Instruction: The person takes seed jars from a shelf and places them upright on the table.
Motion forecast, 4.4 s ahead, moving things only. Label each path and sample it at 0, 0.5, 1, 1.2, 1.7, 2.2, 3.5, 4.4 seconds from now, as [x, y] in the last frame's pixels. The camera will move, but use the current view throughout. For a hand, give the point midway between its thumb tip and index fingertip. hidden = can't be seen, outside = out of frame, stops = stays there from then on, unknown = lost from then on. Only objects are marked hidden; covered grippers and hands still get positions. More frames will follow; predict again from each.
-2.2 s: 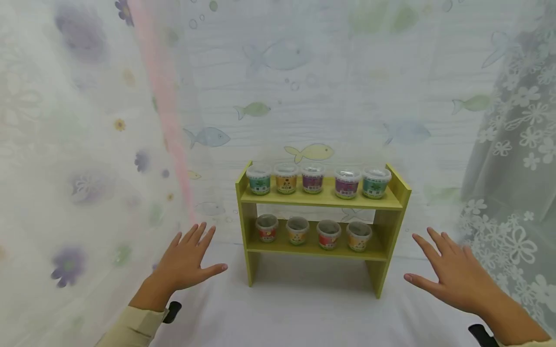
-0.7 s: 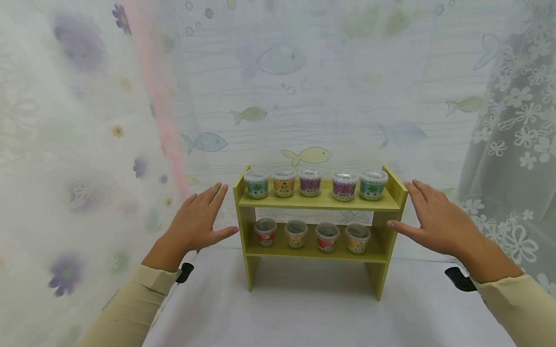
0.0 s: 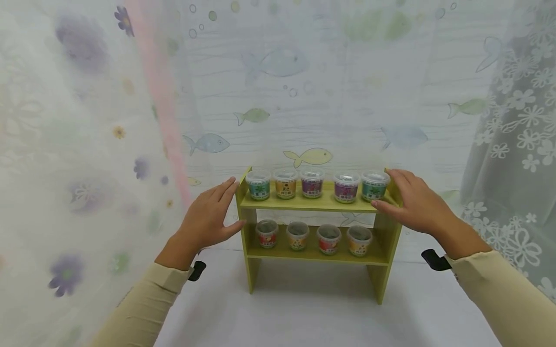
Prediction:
seed jar with green label: [374, 186] [374, 186] [374, 187] [375, 187] [378, 190] [379, 191] [344, 230] [304, 268]
left hand: [239, 204] [247, 204] stops
right hand: [377, 187] [371, 181] [367, 177] [368, 177] [371, 181] [372, 181] [337, 224] [296, 266]

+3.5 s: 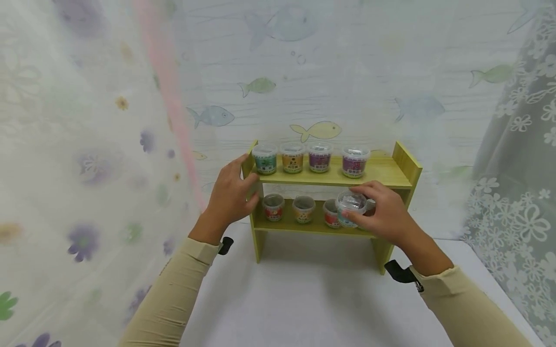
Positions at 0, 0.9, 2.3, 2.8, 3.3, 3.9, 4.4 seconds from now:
seed jar with green label: [351, 208] [309, 244] [270, 281] [266, 286] stops
right hand: [345, 202] [301, 242] [263, 277] [259, 283] [260, 282] [261, 279] [279, 261]

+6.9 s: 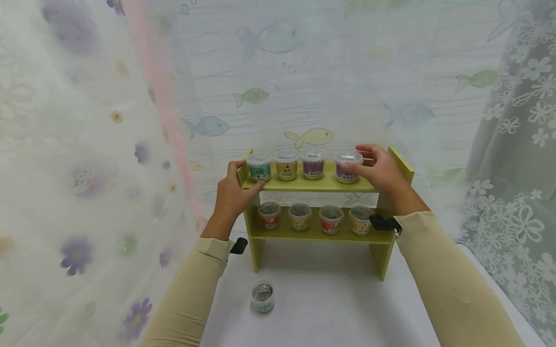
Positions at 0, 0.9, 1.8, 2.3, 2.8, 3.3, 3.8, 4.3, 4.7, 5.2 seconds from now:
seed jar with purple label: [348, 168] [348, 167] [348, 166] [348, 167] [347, 170] [347, 171] [345, 174] [346, 178] [346, 185] [334, 206]
right hand: [347, 157] [345, 158] [344, 158] [344, 157] [344, 159] [344, 160] [342, 164] [343, 169] [344, 175] [332, 198]

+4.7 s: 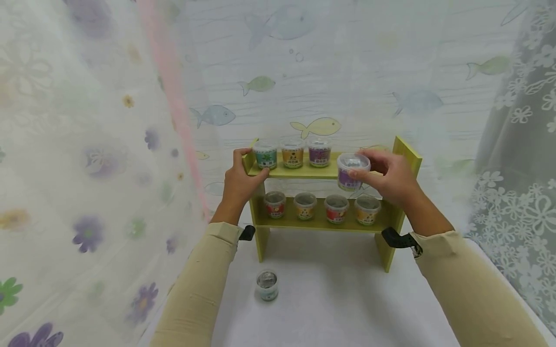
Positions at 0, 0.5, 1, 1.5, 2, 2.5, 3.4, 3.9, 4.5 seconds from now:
seed jar with purple label: [352, 172] [339, 193] [330, 212] [324, 229] [314, 248] [306, 267] [295, 290] stops
right hand: [350, 163] [337, 185] [328, 207] [322, 227] [313, 247] [304, 266] [293, 287] stops

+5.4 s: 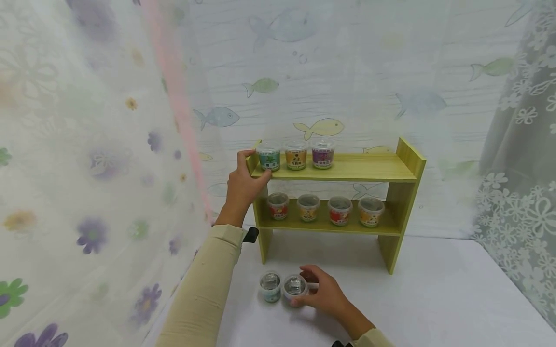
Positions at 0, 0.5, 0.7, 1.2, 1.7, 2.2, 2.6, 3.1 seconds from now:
right hand: [293, 282] [298, 266] [301, 260] [307, 244] [321, 200] [326, 160] [323, 147] [326, 146]

